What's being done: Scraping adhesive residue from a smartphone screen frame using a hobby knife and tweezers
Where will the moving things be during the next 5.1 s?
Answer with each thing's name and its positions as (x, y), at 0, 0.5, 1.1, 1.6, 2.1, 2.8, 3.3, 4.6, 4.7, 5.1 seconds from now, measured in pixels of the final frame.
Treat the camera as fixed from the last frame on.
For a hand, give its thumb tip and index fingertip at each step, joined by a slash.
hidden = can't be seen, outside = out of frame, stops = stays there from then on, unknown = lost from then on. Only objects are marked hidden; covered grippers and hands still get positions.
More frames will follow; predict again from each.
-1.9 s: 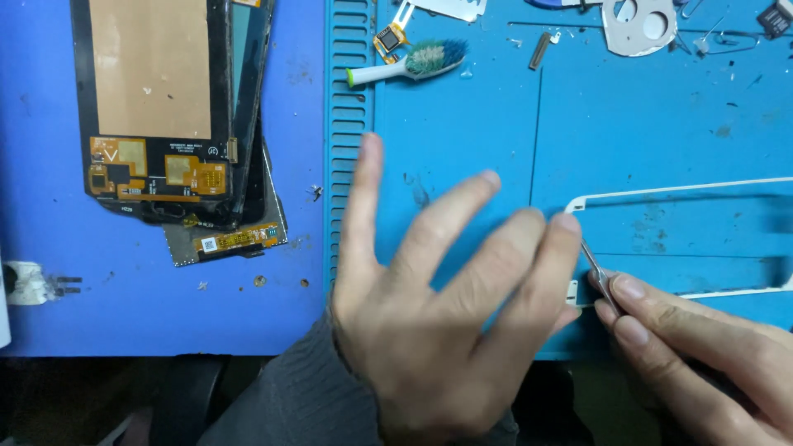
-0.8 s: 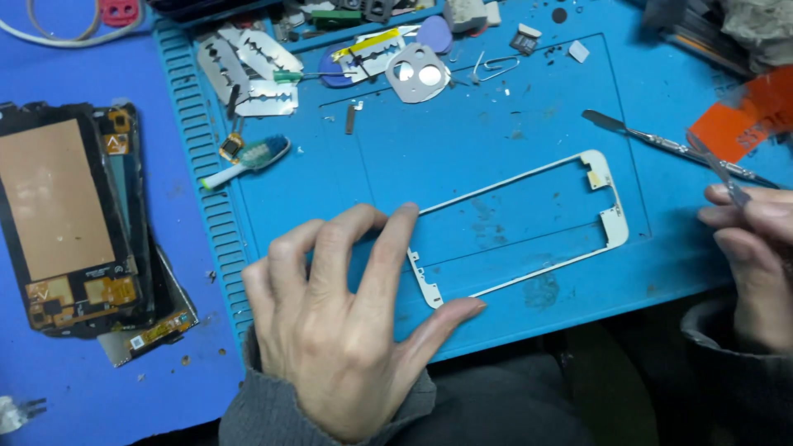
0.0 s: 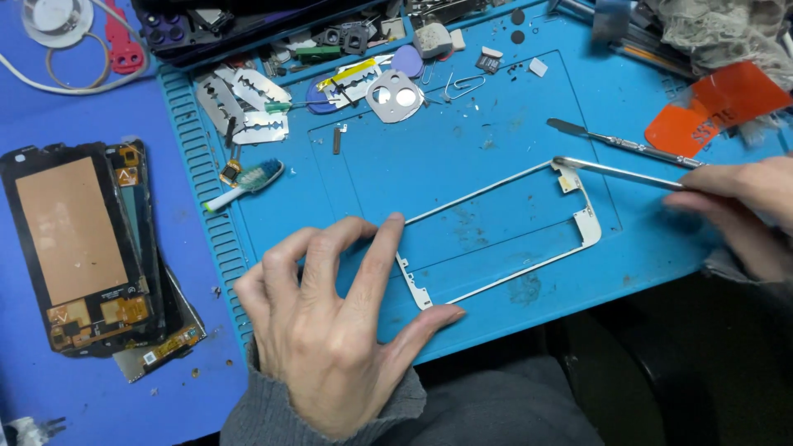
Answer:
white smartphone screen frame: (498, 237) (498, 237) (465, 229) (457, 200) (453, 310) (462, 323) (475, 327) stops
steel scalpel hobby knife: (663, 183) (684, 163) hidden hidden (684, 254) (662, 328) (647, 323) (656, 253) (652, 245) (646, 224)
left hand: (469, 305)/(396, 219) (451, 298)/(363, 192) (535, 226)/(527, 185) (520, 272)/(513, 313) (397, 389)/(416, 349) (550, 328)/(527, 259) (554, 311)/(547, 261) (542, 309)/(539, 263) stops
right hand: (671, 204)/(667, 183) (695, 180)/(702, 160) (452, 198)/(467, 159) unknown

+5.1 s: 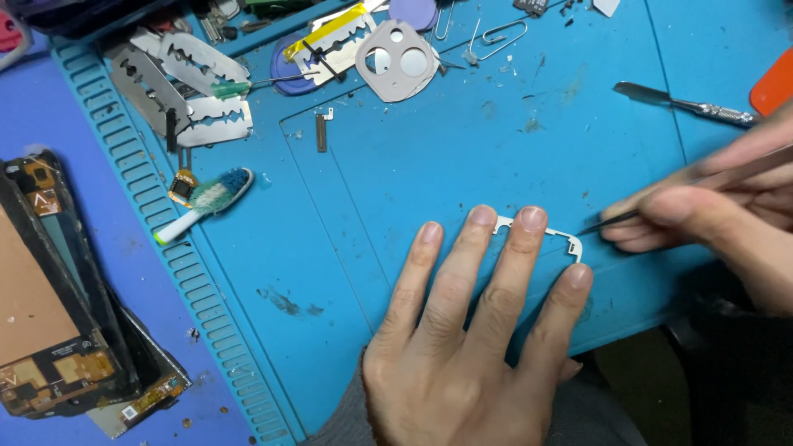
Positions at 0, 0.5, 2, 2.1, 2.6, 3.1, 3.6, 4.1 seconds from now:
steel scalpel hobby knife: (716, 182) (721, 240) (704, 174) (704, 168) (700, 155) (717, 199) (718, 225) (723, 232)
left hand: (595, 352)/(584, 270) (603, 343)/(587, 270) (595, 350)/(582, 271) (594, 360)/(581, 270) (592, 368)/(578, 271) (594, 384)/(579, 273) (594, 377)/(587, 268) (598, 370)/(591, 266)
right hand: (657, 188)/(679, 166) (662, 223)/(679, 244) (621, 187)/(638, 189) (623, 190)/(673, 153) (614, 191)/(665, 160) (606, 196)/(621, 214) (613, 205)/(639, 238) (629, 208)/(635, 247)

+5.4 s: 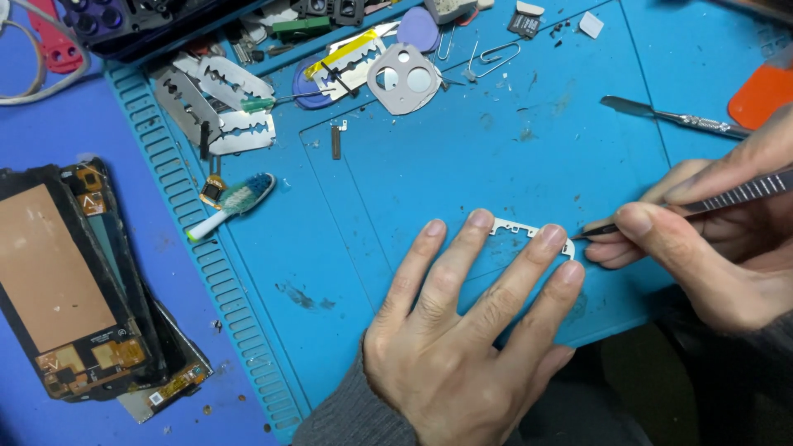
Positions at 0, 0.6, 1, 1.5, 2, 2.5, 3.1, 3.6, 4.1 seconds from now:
steel scalpel hobby knife: (706, 204) (702, 209) (701, 211) (699, 206) (686, 167) (708, 201) (724, 232) (715, 279) (709, 236)
left hand: (583, 356)/(576, 265) (578, 361)/(577, 265) (576, 362)/(576, 264) (571, 367)/(571, 265) (570, 369)/(566, 267) (576, 362)/(571, 268) (591, 360)/(574, 274) (591, 350)/(571, 276) (593, 351)/(575, 277)
right hand: (613, 190)/(619, 231) (612, 194)/(617, 238) (609, 193)/(613, 240) (610, 195)/(644, 203) (593, 195)/(653, 169) (626, 192)/(641, 224) (671, 227)/(658, 227) (672, 276)/(660, 242) (675, 236)/(671, 228)

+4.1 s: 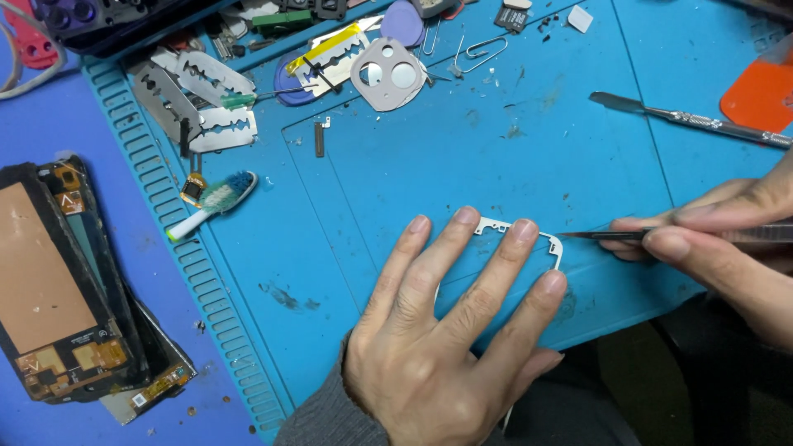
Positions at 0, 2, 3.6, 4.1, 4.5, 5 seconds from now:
steel scalpel hobby knife: (700, 234) (690, 219) (682, 252) (679, 223) (670, 213) (664, 235)
left hand: (576, 351)/(558, 275) (559, 349)/(545, 276) (565, 361)/(557, 275) stops
right hand: (666, 234)/(663, 226) (723, 219)/(698, 195) (705, 386)/(673, 282) (718, 250)/(649, 189) (702, 232)/(625, 206) (613, 242)/(689, 283)

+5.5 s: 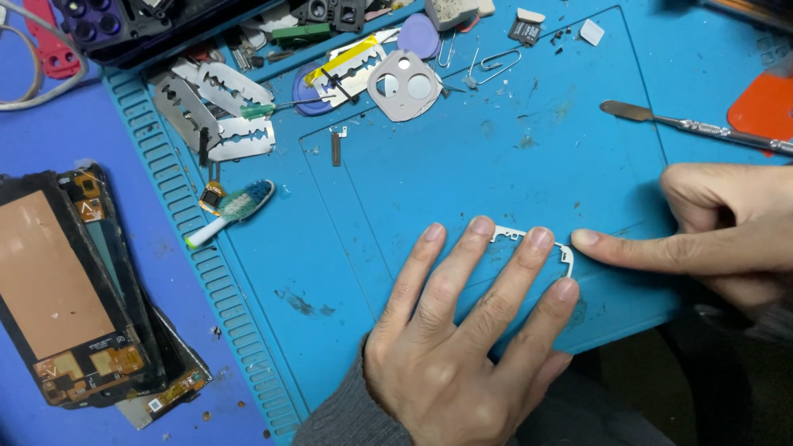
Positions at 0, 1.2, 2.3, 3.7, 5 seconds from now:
right hand: (590, 253)/(757, 285) (579, 249)/(708, 220) (607, 266)/(613, 258) (631, 261)/(630, 261) (586, 265)/(610, 260)

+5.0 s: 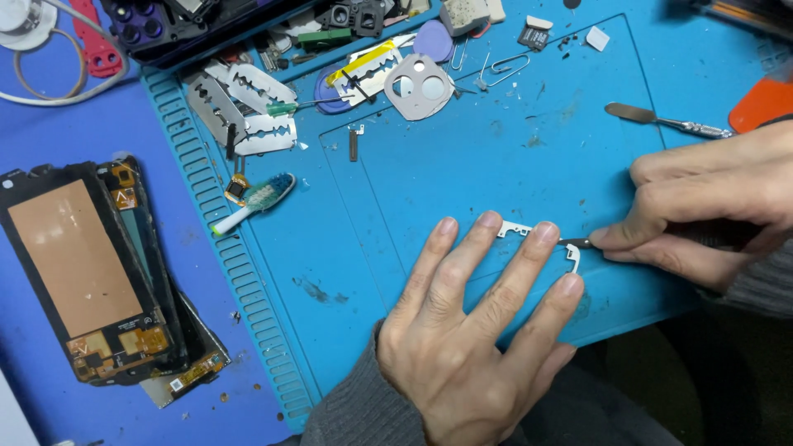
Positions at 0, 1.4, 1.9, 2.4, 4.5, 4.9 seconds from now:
white smartphone screen frame: (496, 328) (470, 316) (474, 323) (465, 299) (468, 295) (452, 313)
steel scalpel hobby knife: (684, 235) (716, 179) stops
double-ended metal spatula: (712, 131) (712, 131) (716, 98) outside outside (717, 319)
left hand: (583, 351)/(575, 277) (524, 365)/(494, 282) (491, 404)/(470, 341) (508, 414)/(458, 331) (608, 437)/(595, 305) (571, 337)/(570, 309)

